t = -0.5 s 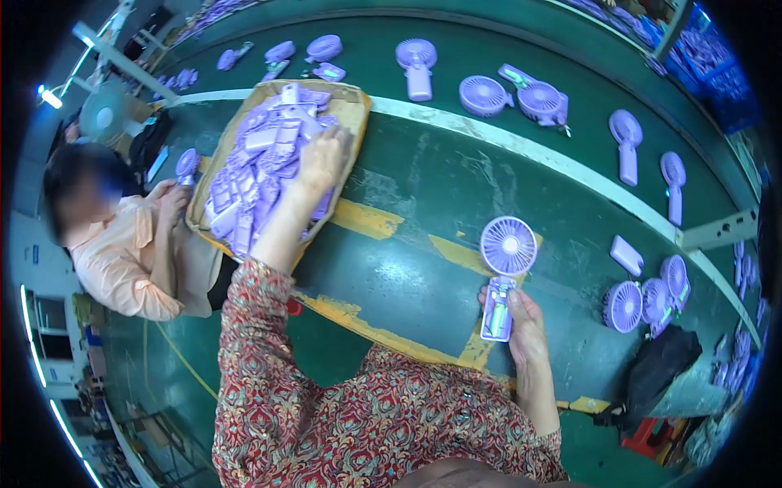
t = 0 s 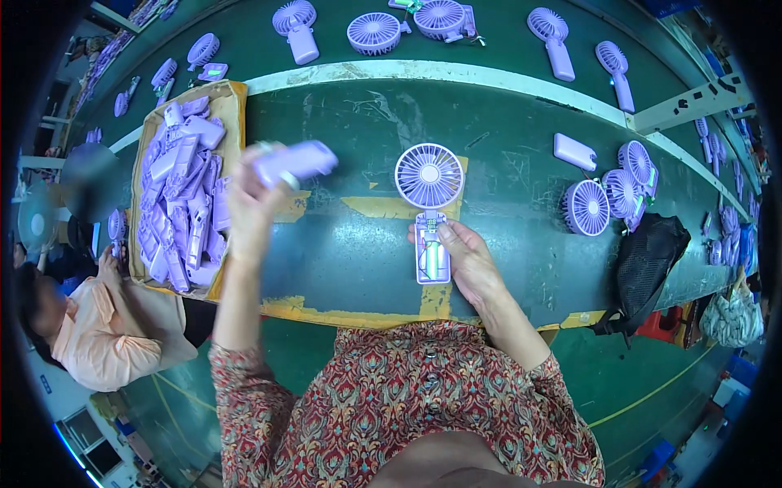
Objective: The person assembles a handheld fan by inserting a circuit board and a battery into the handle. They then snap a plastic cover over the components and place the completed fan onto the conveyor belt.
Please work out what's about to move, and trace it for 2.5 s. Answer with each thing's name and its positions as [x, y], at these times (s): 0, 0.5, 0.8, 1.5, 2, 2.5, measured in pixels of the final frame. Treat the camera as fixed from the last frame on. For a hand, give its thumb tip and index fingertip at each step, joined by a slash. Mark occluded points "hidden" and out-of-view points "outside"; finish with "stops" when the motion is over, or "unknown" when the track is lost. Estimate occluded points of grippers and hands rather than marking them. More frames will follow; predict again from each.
purple handheld fan: [430, 205] [426, 207] [420, 207] [415, 208] stops
purple plastic handle cover: [296, 163] [357, 234] [404, 253] [414, 255] stops
left hand: [290, 181]/[270, 149] [360, 258]/[337, 236] [410, 279]/[383, 233] [420, 282]/[391, 232] stops
right hand: [440, 226]/[422, 222] [436, 229]/[418, 224] [432, 230]/[416, 221] [430, 261]/[413, 220] stops

